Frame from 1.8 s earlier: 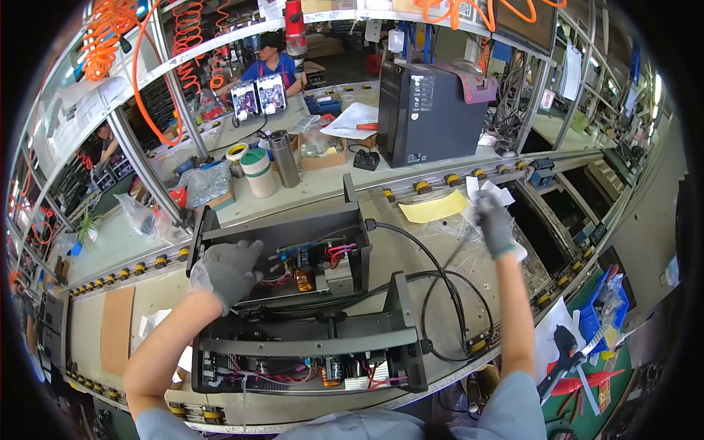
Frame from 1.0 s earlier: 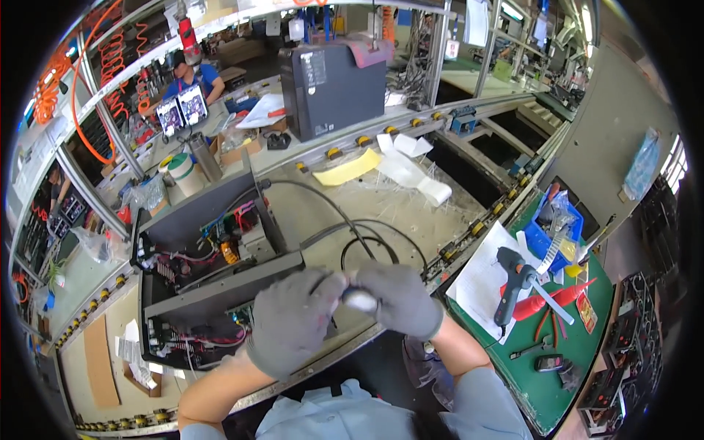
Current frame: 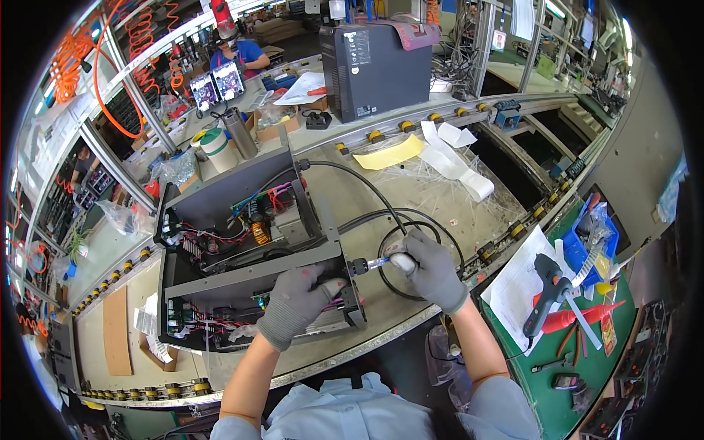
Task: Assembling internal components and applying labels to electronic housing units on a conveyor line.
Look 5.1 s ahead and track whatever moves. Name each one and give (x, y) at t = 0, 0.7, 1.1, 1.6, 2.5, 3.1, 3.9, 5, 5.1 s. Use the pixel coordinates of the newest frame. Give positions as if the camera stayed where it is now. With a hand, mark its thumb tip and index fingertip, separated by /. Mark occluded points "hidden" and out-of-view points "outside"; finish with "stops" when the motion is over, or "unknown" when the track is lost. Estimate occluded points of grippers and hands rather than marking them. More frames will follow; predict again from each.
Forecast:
black power cable with blue lead: (392, 258) (387, 267) (386, 276) (382, 270) (394, 263) (376, 263) (361, 254) hidden hidden
left hand: (344, 286)/(336, 267) (346, 283)/(346, 269) (340, 276)/(338, 264) (343, 282)/(335, 276) (335, 289)/(332, 273) (338, 289)/(337, 272) (347, 288)/(343, 270) (247, 380)/(231, 373) (192, 411)/(181, 409)
right hand: (392, 257)/(394, 253) (381, 265)/(382, 258) (378, 284)/(379, 264) (373, 268)/(371, 259) (408, 254)/(399, 252) (380, 264)/(383, 257) (353, 272)/(368, 264) (424, 228)/(415, 214) (393, 217)/(387, 197)

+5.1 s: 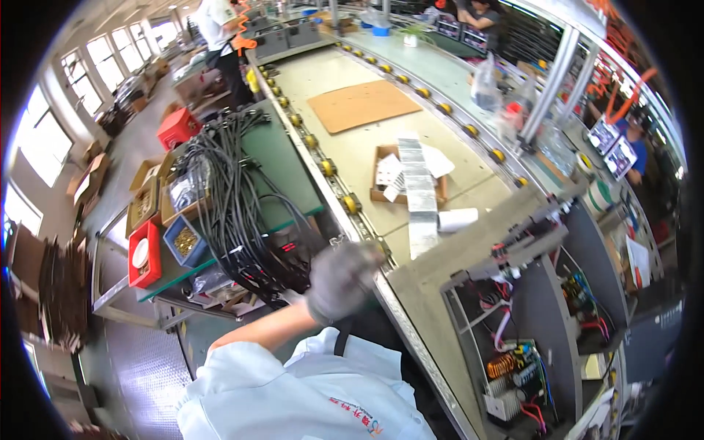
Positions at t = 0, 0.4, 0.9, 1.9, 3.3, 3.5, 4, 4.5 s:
white zip tie: hidden hidden hidden hidden (515, 389) (510, 425) outside (574, 418)
white zip tie: hidden hidden hidden hidden hidden hidden (513, 409) (537, 400)
left hand: (374, 273)/(376, 260) (297, 185)/(299, 179) (392, 186)/(391, 184) (371, 152)/(372, 154) (507, 397)/(501, 399) (498, 424)/(490, 426) (508, 421)/(514, 421) (531, 399)/(536, 392)
right hand: outside/(595, 431) (591, 415)/(598, 410) (591, 403)/(591, 410) (590, 405)/(585, 409) (519, 430)/(543, 411) (508, 439)/(532, 419) unknown

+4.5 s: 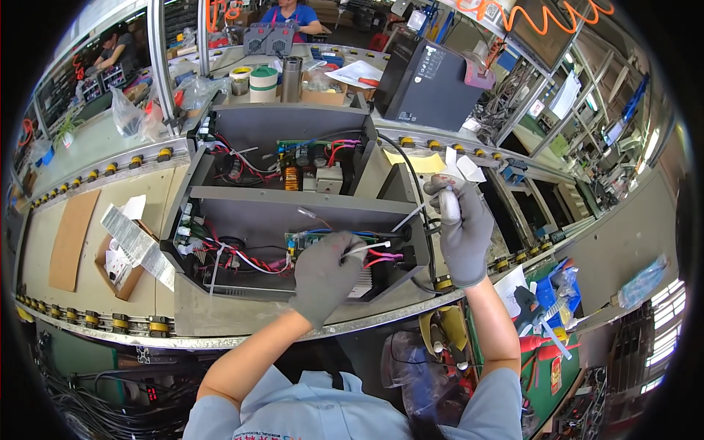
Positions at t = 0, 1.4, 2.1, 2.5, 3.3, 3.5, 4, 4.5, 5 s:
white zip tie: (412, 214) (408, 217) (405, 216) (404, 227) (395, 257) (392, 264) (399, 253) stops
white zip tie: (368, 247) (397, 234) (381, 214) (380, 230) (399, 240) (403, 242) (357, 192) (375, 111) (354, 110)
left hand: (361, 255)/(359, 246) (399, 234)/(393, 221) (400, 232)/(388, 210) (401, 242)/(387, 213) (396, 252)/(401, 228) (388, 245)/(386, 222) (368, 211)/(364, 220) (324, 133)/(316, 130) (317, 149)/(318, 146)
right hand: (443, 191)/(437, 188) (419, 216)/(411, 198) (416, 216)/(407, 199) (408, 233)/(405, 219) (409, 260)/(425, 269) (392, 304)/(407, 306) (406, 196)/(405, 163) (420, 75)/(401, 84) (374, 96)/(368, 95)

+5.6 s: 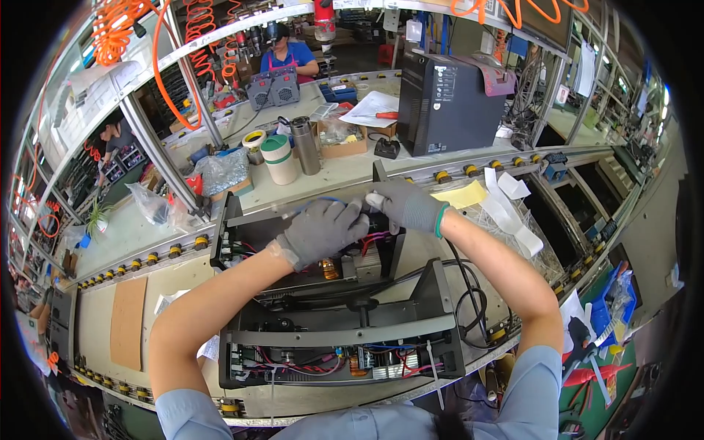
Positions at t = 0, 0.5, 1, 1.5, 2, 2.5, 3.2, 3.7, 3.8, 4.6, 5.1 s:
white zip tie: (366, 206) (366, 200) (364, 200) (369, 207) (369, 206) (369, 205) (370, 205) (369, 206) (368, 206) (366, 227) hidden
blue wire with clear terminal: (319, 199) (329, 176) (306, 196) (299, 206) (299, 207) (299, 207) (299, 208) (298, 207) (298, 208) hidden hidden
left hand: (348, 225)/(362, 216) (364, 232)/(376, 225) (356, 203)/(359, 205) (372, 223)/(366, 218) (371, 222)/(369, 216) (371, 223)/(368, 217) (371, 222)/(371, 215) (370, 221)/(369, 216) (369, 222)/(368, 217) (365, 226)/(363, 208) (352, 224)/(357, 203)
right hand: (368, 198)/(376, 206) (369, 193)/(372, 202) (374, 198)/(377, 190) (377, 196)/(367, 191) (379, 199)/(367, 190) (376, 200)/(366, 190) (385, 203)/(367, 190) (380, 205)/(365, 191) (377, 205)/(364, 192) (377, 241)/(382, 234) (393, 230)/(396, 224)

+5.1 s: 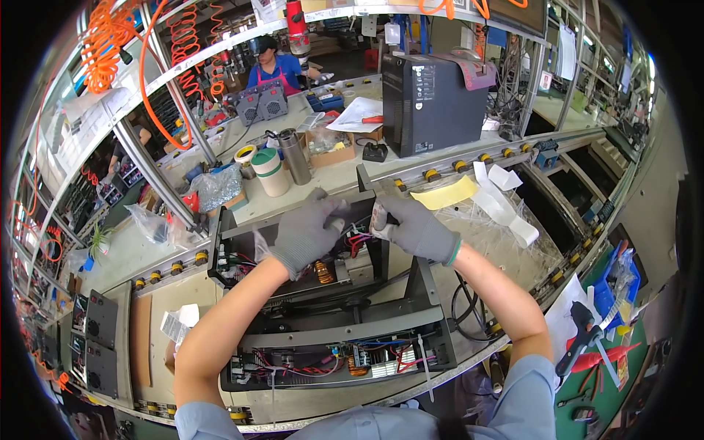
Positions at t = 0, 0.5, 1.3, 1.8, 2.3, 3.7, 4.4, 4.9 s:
red-handled cutting pliers: (593, 375) (593, 375) (593, 375) (593, 375) (594, 370) (405, 163) (371, 209) (359, 223)
white zip tie: hidden hidden hidden hidden hidden (349, 258) (331, 218) (286, 194)
left hand: (339, 227)/(342, 206) (352, 235)/(351, 222) (344, 237)/(345, 223) (323, 233)/(332, 200) (322, 210)/(334, 180) (352, 239)/(348, 221) (334, 211)/(330, 207) (290, 186)/(293, 182)
right hand: (378, 228)/(380, 222) (360, 215)/(366, 209) (360, 222)/(366, 222) (500, 382)/(511, 379) (594, 383)/(598, 381) (410, 179)/(396, 149) (391, 203)/(370, 187) (378, 226)/(359, 211)

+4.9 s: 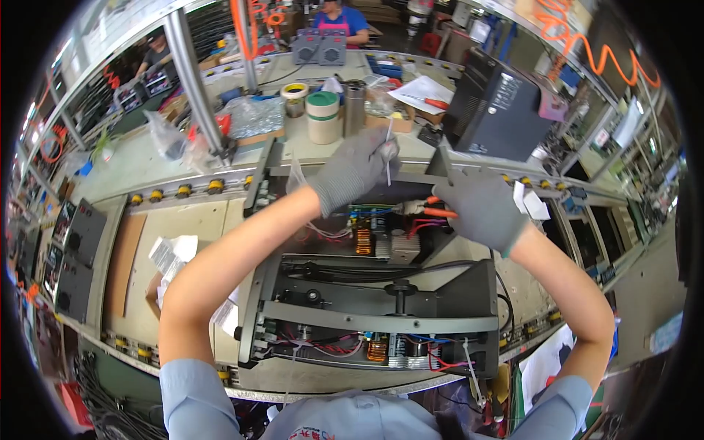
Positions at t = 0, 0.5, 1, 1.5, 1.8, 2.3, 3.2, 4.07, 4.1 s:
red-handled cutting pliers: (427, 207) (353, 216) (339, 214) (335, 219) (349, 257) (329, 319) (477, 340) (492, 346) (497, 350)
white zip tie: (472, 368) (472, 368) (472, 368) (472, 368) (472, 368) (472, 368) (472, 368) (445, 379) (445, 389)
white zip tie: (388, 152) (329, 227) (316, 193) hidden hidden hidden hidden hidden hidden
white zip tie: (292, 372) (292, 372) (292, 372) (292, 372) (292, 372) (297, 356) hidden hidden hidden
white zip tie: hidden hidden hidden (308, 225) (203, 226) hidden hidden hidden hidden
left hand: (388, 144)/(389, 140) (319, 239)/(326, 227) (315, 201)/(308, 192) (317, 201)/(312, 190) (222, 240)/(246, 223) (296, 367)/(312, 361) (418, 392)/(421, 378) (450, 378)/(465, 366) (449, 380)/(461, 369)
right hand: (454, 218)/(442, 197) (374, 217)/(365, 200) (361, 224)/(342, 193) (355, 227)/(346, 206) (370, 251)/(347, 225) (339, 332)/(301, 329) (509, 328)/(495, 317) (522, 343)/(520, 338) (525, 346)/(524, 343)

